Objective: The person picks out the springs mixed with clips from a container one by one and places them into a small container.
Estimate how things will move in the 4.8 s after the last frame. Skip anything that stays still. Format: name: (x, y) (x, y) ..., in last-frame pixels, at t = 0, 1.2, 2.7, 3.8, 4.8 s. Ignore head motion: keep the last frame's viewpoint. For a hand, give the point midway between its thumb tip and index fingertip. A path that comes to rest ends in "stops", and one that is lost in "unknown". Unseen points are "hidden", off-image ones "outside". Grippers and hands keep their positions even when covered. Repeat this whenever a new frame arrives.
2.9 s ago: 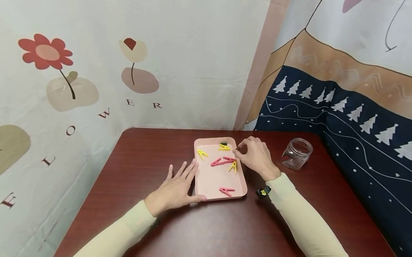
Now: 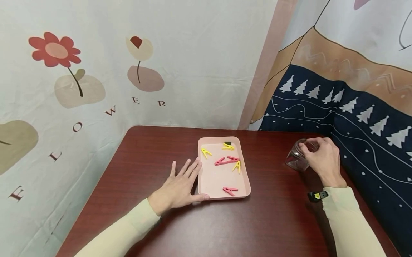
right hand: (301, 144) (297, 141) (255, 138) (223, 141) (222, 147)

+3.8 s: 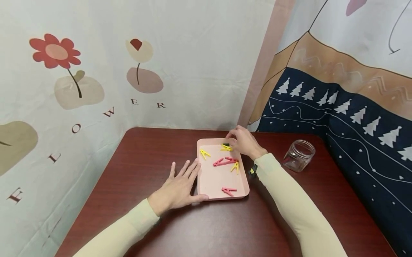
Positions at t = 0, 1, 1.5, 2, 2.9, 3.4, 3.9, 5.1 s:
short dark green spring: (226, 144) (227, 145) (228, 145) (230, 144) (233, 145) (234, 145) (235, 145) (245, 147)
right hand: (222, 142) (220, 148) (221, 148) (224, 148) (226, 149) (227, 148) (228, 147) (239, 149)

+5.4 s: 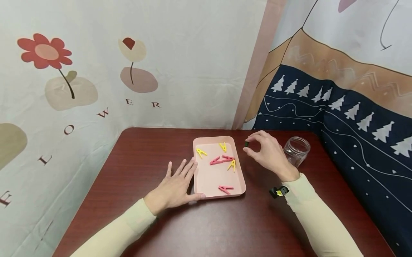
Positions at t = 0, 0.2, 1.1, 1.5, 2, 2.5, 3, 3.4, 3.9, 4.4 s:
short dark green spring: (247, 144) (252, 144) (282, 140) (292, 141) (298, 143) (298, 143) (298, 144) (289, 161) hidden hidden
right hand: (241, 146) (246, 145) (276, 140) (288, 140) (294, 143) (295, 144) (295, 143) (294, 143) (285, 143) unknown

